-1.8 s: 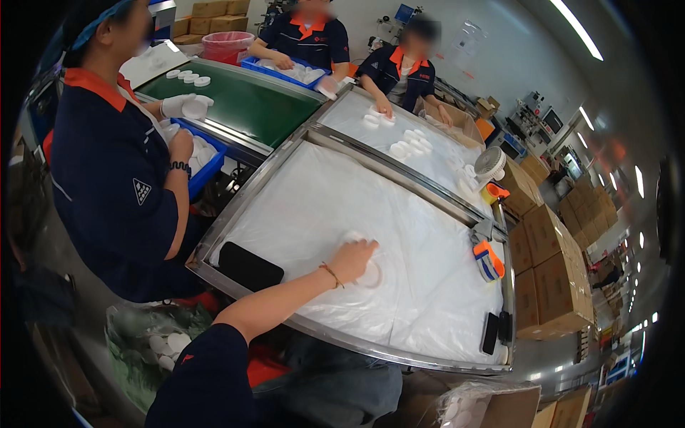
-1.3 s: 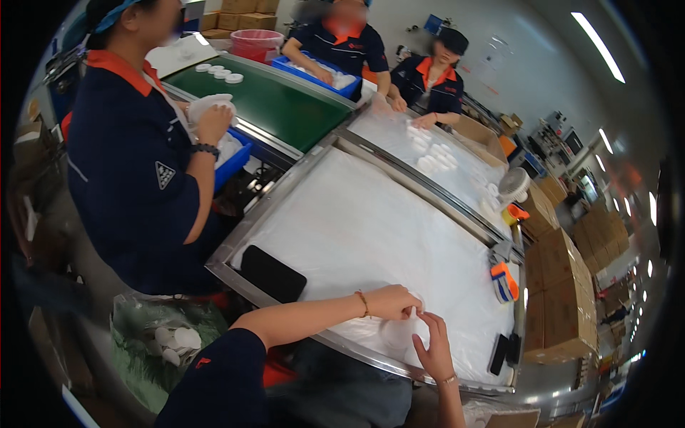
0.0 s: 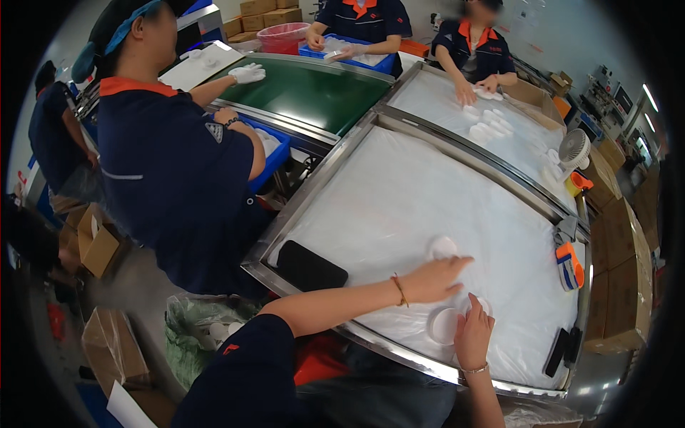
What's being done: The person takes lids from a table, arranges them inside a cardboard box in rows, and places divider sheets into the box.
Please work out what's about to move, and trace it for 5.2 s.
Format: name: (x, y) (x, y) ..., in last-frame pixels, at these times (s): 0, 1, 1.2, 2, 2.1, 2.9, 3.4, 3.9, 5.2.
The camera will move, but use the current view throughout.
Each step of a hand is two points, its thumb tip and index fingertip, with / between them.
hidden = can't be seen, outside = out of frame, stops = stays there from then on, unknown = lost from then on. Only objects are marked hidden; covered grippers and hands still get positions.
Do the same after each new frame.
bunch of three white lids: (454, 306) (529, 403) (518, 422) outside outside outside outside outside hidden
white round lid with blue logo: hidden hidden hidden (353, 205) (353, 205) (353, 205) (353, 205) (353, 205) (389, 215)
left hand: (458, 283)/(468, 255) (439, 252)/(447, 250) (434, 249)/(443, 248) (426, 236)/(434, 235) (428, 236)/(435, 235) (420, 249)/(430, 243) (417, 246)/(430, 239) (418, 245)/(430, 240) (418, 245)/(424, 219)
right hand: (461, 318)/(470, 297) outside/(537, 399) outside/(526, 419) outside outside outside outside outside (476, 353)/(503, 325)

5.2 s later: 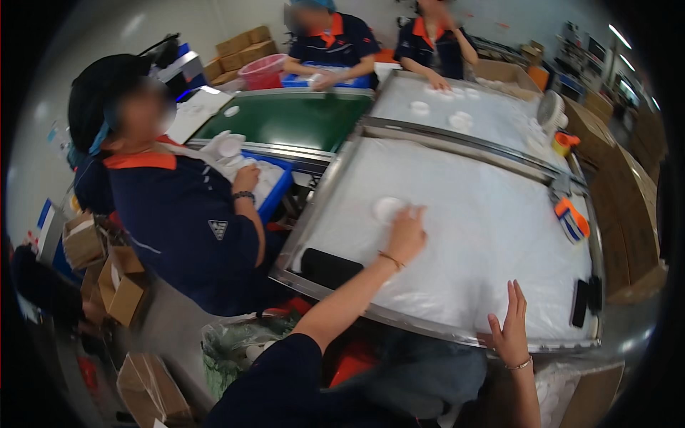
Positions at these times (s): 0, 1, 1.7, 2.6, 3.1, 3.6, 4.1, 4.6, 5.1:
white round lid with blue logo: (390, 210) (490, 275) (489, 287) (507, 270) (509, 270) (509, 271) (497, 278) (505, 290) (567, 418)
white round lid with blue logo: hidden hidden hidden (461, 230) (481, 252) (484, 259) (469, 275) (472, 290) (569, 400)
left hand: (422, 232)/(422, 208) (472, 260)/(480, 267) (472, 273)/(483, 279) (442, 220)/(444, 226) (460, 238)/(465, 246) (465, 246)/(464, 255) (461, 296)/(466, 290) (470, 279)/(472, 277) (468, 342)/(490, 323)
right hand: (495, 315)/(514, 284) (510, 276)/(491, 269) (506, 281)/(488, 277) (523, 268)/(510, 264) (526, 269)/(511, 259) (525, 270)/(510, 259) (483, 288)/(487, 289) (487, 287)/(492, 284) (572, 407)/(569, 412)

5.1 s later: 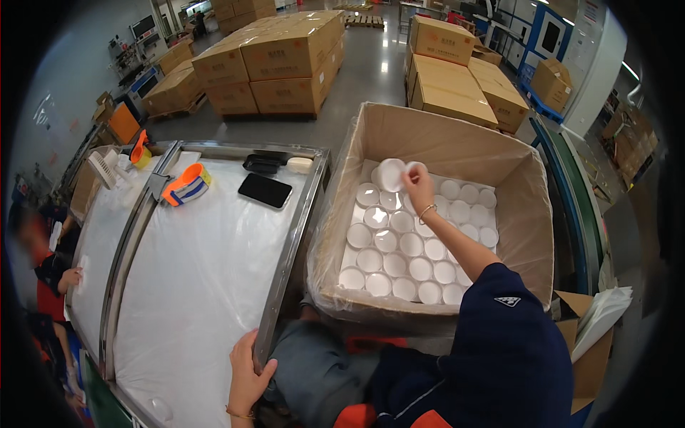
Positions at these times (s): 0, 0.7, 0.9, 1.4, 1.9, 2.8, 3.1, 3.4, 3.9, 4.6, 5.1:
white round lid with blue logo: (415, 172) (424, 185) (405, 183) (416, 184) (429, 185) (429, 185) (429, 185) (429, 185) hidden hidden hidden
white round lid with blue logo: (392, 174) (406, 183) (384, 179) (395, 180) (408, 181) (408, 181) (408, 181) (408, 181) hidden hidden hidden
white divider sheet: hidden hidden hidden hidden (599, 317) (599, 310) (601, 322) (634, 196) (460, 206) (426, 227) (404, 222)
left hand: (272, 362)/(254, 336) (280, 334)/(266, 305) (281, 327)/(268, 301) (281, 326)/(269, 307) (270, 321)/(258, 308) (264, 324)/(251, 299) (271, 326)/(259, 302) (394, 301)/(387, 256) (365, 237)/(364, 217) (361, 227)/(357, 224) (390, 242)/(384, 237)
right hand: (401, 173)/(407, 175) (413, 189)/(421, 177) (382, 196)/(386, 176) (452, 213)/(459, 184) (592, 328)/(592, 334) (581, 320)/(583, 322) (624, 313)/(624, 311) (587, 242)/(581, 221) (402, 276)/(395, 243) (457, 272)/(468, 233) (465, 278)/(468, 245)

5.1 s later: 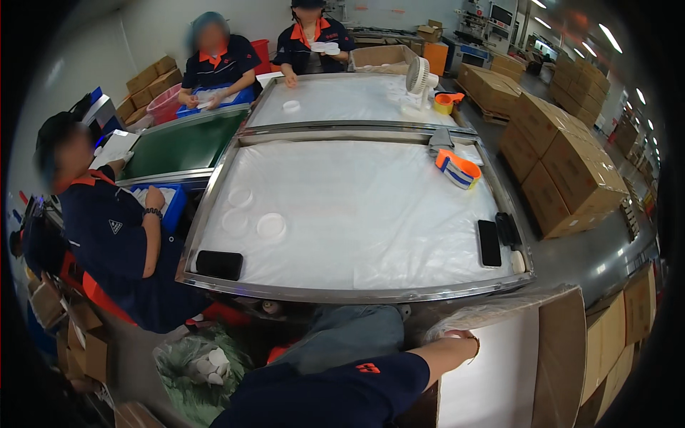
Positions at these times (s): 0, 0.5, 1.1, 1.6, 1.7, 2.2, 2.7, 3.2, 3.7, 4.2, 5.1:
white divider sheet: (490, 369) (498, 377) (471, 356) (471, 356) (471, 356) (471, 356) (471, 356) (471, 356) (471, 356) hidden hidden
group of white round lids: (249, 216) (249, 216) (249, 216) (249, 216) (249, 216) (249, 216) (249, 216) (249, 216) (256, 208) (286, 217) (335, 246)
left hand: (468, 363)/(470, 357) (370, 314)/(379, 287) (264, 299)/(247, 284) (265, 296)/(246, 282) (263, 289)/(250, 282) (248, 275)/(247, 279) (248, 275)/(248, 279) (250, 279)/(249, 282) (273, 221)/(256, 197) (310, 223)/(302, 211) (347, 263)/(364, 242)
right hand: outside (491, 403)/(511, 396) (508, 283)/(533, 262) (512, 273)/(529, 249) (518, 273)/(533, 252) (524, 358)/(542, 354) (522, 312)/(512, 306) (523, 310)/(525, 308) (496, 289)/(526, 278) (372, 257)/(385, 224) (354, 274)/(358, 254)

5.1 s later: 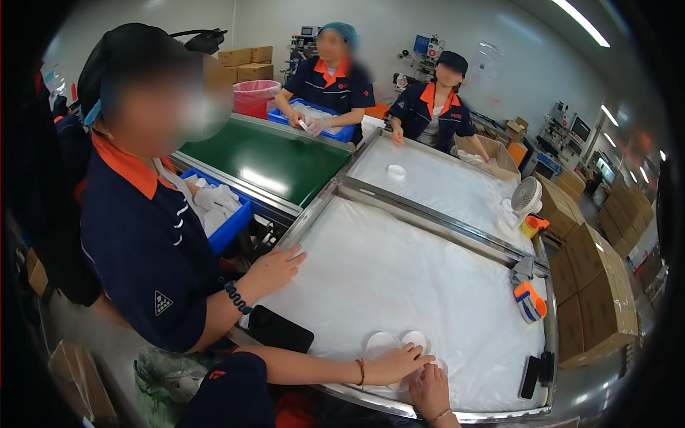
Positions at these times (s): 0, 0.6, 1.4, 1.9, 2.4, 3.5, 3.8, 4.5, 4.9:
group of white round lids: (402, 351) (410, 365) hidden hidden hidden hidden hidden (427, 350) (429, 348)
left hand: (407, 370)/(433, 357) (405, 375)/(427, 357) (433, 383)/(443, 369) (434, 378)/(443, 367) (431, 372)/(436, 365) (422, 366)/(435, 347) (424, 361)/(435, 348) (421, 357)/(428, 344) (426, 361)/(435, 343)
right hand: (411, 383)/(421, 365) (428, 378)/(434, 372) (428, 382)/(431, 373) (429, 373)/(435, 362) (433, 373)/(440, 367) (429, 379)/(437, 366) stops

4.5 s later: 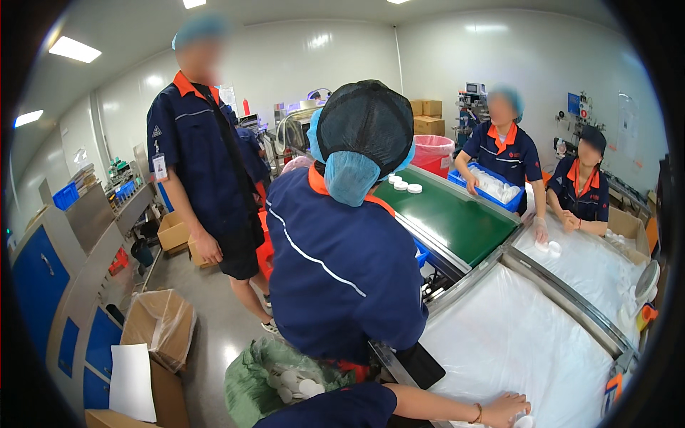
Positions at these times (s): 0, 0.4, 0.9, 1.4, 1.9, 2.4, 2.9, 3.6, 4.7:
group of white round lids: (516, 419) (520, 417) (517, 414) (518, 414) (519, 418) outside outside stops
left hand: (509, 422)/(521, 413) (511, 427)/(526, 412) (507, 409)/(527, 403) (511, 406)/(531, 394) (512, 425)/(528, 412) (510, 422)/(529, 414) (506, 426)/(522, 419) stops

